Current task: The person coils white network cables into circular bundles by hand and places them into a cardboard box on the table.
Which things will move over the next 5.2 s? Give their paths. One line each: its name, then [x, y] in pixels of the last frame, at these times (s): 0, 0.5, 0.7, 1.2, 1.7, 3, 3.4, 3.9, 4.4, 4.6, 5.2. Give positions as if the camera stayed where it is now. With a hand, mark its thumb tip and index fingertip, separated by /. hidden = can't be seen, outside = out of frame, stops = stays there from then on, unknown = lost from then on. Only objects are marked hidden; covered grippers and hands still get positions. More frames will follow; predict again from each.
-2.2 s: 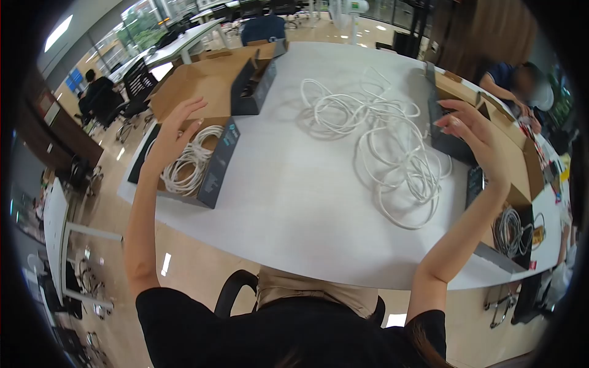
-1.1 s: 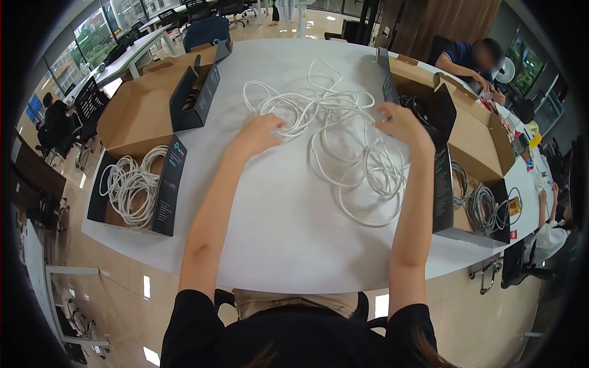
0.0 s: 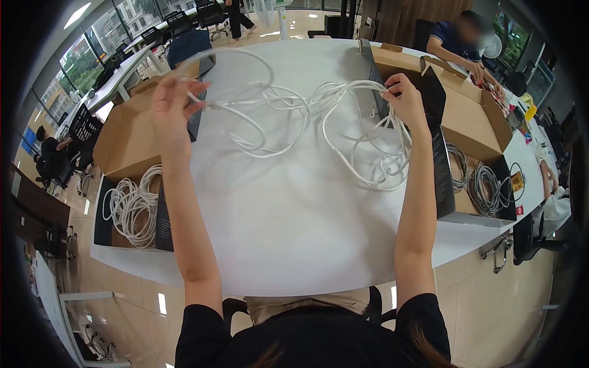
white network cable: [258, 110] [269, 121] [263, 114] [264, 122] [277, 105] [275, 114] [280, 130] [227, 122] [219, 118] [219, 128] [264, 96]
off-white network cable: [373, 143] [347, 166] [347, 166] [341, 176] [265, 171] [257, 237] stops
left hand: [182, 81]/[185, 76] [246, 111]/[255, 93] [279, 136]/[289, 122] [302, 194]/[296, 183] [232, 136]/[239, 121] [256, 128]/[259, 114] [277, 141]/[275, 143] [123, 119]/[130, 118] [122, 107]/[132, 105] [135, 101]/[148, 90] [187, 101]/[197, 88]
right hand: [385, 94]/[390, 84] [360, 104]/[350, 94] [384, 99]/[376, 94] [387, 103]/[394, 103] [398, 106]/[404, 103] [310, 138]/[311, 134] [301, 134]/[301, 133] [341, 92]/[336, 105] [330, 109]/[324, 95] [308, 151]/[297, 143] [410, 54]/[391, 54]

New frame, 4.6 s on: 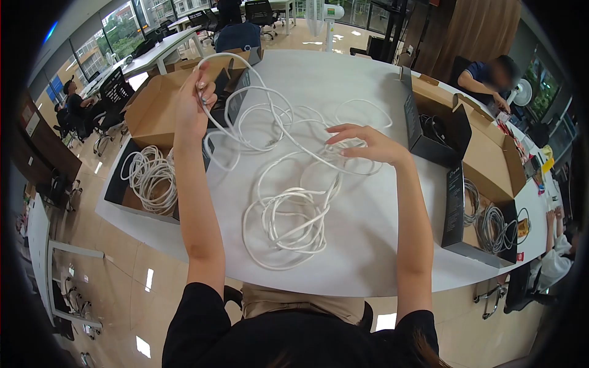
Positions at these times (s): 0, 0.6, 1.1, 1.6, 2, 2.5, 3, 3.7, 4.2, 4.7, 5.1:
white network cable: [262, 120] [323, 98] [377, 118] [314, 108] [280, 114] [305, 94] [305, 102] [340, 134] [346, 142] [362, 136] [324, 124]
left hand: [195, 70]/[209, 64] [249, 85]/[258, 76] [288, 107]/[293, 120] [248, 67]/[264, 69] [215, 68]/[241, 66] [189, 65]/[205, 64] [142, 103]/[141, 106] [253, 91]/[254, 81] [358, 191]/[349, 184] [328, 145]/[336, 151] [217, 67]/[234, 56]
right hand: [345, 158]/[336, 148] [450, 90]/[434, 87] [531, 132]/[522, 114] [399, 98]/[378, 105] [276, 166]/[274, 152] [397, 87]/[404, 77] [506, 110]/[505, 98] [480, 103]/[488, 86] [392, 114]/[409, 84] [402, 106]/[423, 79] [414, 111]/[428, 94]

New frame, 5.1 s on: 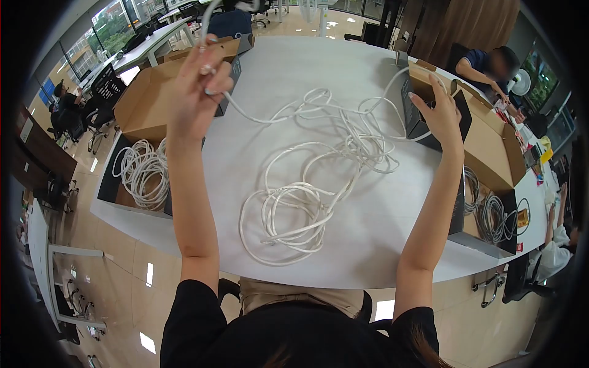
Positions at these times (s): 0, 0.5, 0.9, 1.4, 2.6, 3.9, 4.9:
white network cable: [318, 109] [280, 134] [305, 82] [350, 87] [381, 101] [367, 115] [407, 108]
left hand: [199, 52]/[217, 39] [134, 63]/[139, 51] [68, 126]/[68, 130] [162, 61]/[173, 57] [284, 78]/[316, 73] [236, 64]/[289, 66] [338, 143]/[345, 136]
right hand: [414, 95]/[428, 78] [313, 132]/[314, 126] [442, 89]/[438, 86] [485, 100]/[477, 95] [514, 190]/[489, 180] [466, 86]/[451, 82] [544, 125]/[530, 86]

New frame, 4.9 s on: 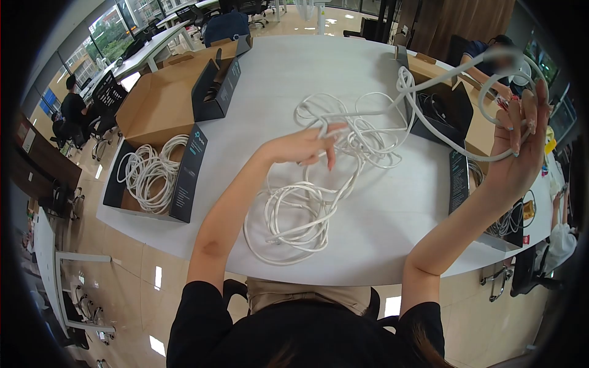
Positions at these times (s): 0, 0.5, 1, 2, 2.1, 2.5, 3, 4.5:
white network cable: [405, 101] [363, 91] [246, 97] [234, 107] [231, 108] [184, 93] [188, 89] [327, 114]
left hand: [338, 139]/[345, 132] [262, 64]/[288, 55] [205, 58]/[227, 49] [193, 53]/[231, 50] [192, 53]/[226, 49] [136, 72]/[137, 65] [141, 69]/[148, 60] [350, 138]/[357, 126]
right hand: [545, 112]/[529, 73] [451, 172]/[424, 149] [326, 107]/[323, 82] [285, 137]/[277, 130] [282, 153]/[273, 143] [314, 153]/[308, 169] [286, 184]/[265, 170] [361, 86]/[354, 80]

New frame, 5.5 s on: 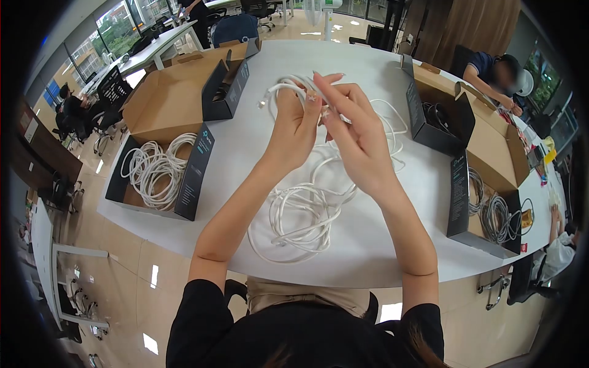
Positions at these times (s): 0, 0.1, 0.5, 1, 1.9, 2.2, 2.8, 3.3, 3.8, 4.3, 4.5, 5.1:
white network cable: [294, 97] [290, 94] [266, 93] [274, 89] [259, 94] [263, 100] [313, 111] [274, 96] [262, 99] [320, 130] [325, 119] [320, 112]
left hand: [311, 89]/[330, 76] [309, 83]/[333, 80] [209, 56]/[220, 60] [209, 57]/[221, 80] [228, 52]/[249, 73] [208, 68]/[221, 97] [319, 147]/[326, 153] [234, 61]/[295, 66] [200, 64]/[233, 77] [282, 194]/[302, 200] [293, 166]/[305, 161] [294, 85]/[319, 127]
right hand: [326, 119]/[319, 81] [318, 127]/[310, 83] [352, 96]/[349, 80] [313, 121]/[310, 122] [305, 148]/[308, 138] [320, 134]/[309, 106] [392, 80]/[384, 89] [307, 144]/[304, 139] [326, 110]/[324, 105] [345, 120]/[336, 97] [358, 115]/[366, 79] [362, 100]/[347, 111]

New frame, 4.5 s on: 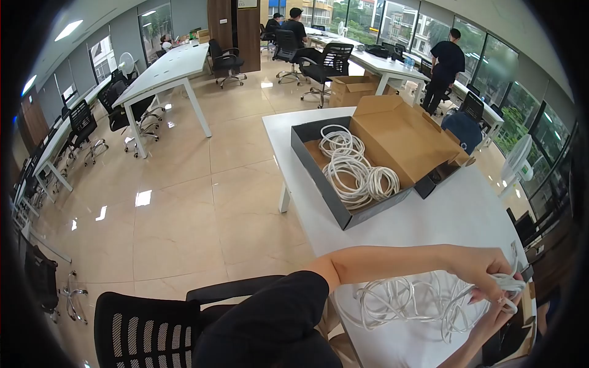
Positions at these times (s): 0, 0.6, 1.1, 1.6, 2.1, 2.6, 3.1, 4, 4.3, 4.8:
white network cable: [502, 285] [504, 280] [511, 272] [517, 238] [491, 233] [499, 281] [498, 295] [518, 246] [527, 253] [523, 268]
left hand: [498, 300]/[492, 299] [517, 264]/[499, 287] [514, 245]/[517, 268] [510, 205]/[518, 224] [511, 215]/[509, 234] [493, 288]/[492, 289] [506, 260]/[508, 276] [495, 191]/[503, 199] [511, 196]/[514, 193] [530, 236]/[537, 242]
right hand: [505, 294]/[520, 278] [516, 290]/[507, 289] [525, 283]/[519, 273] [462, 281]/[461, 292] [483, 278]/[478, 286] [538, 295]/[530, 271] [518, 292]/[525, 268] [446, 337]/[489, 303] [505, 321]/[518, 316] [481, 311]/[488, 300]

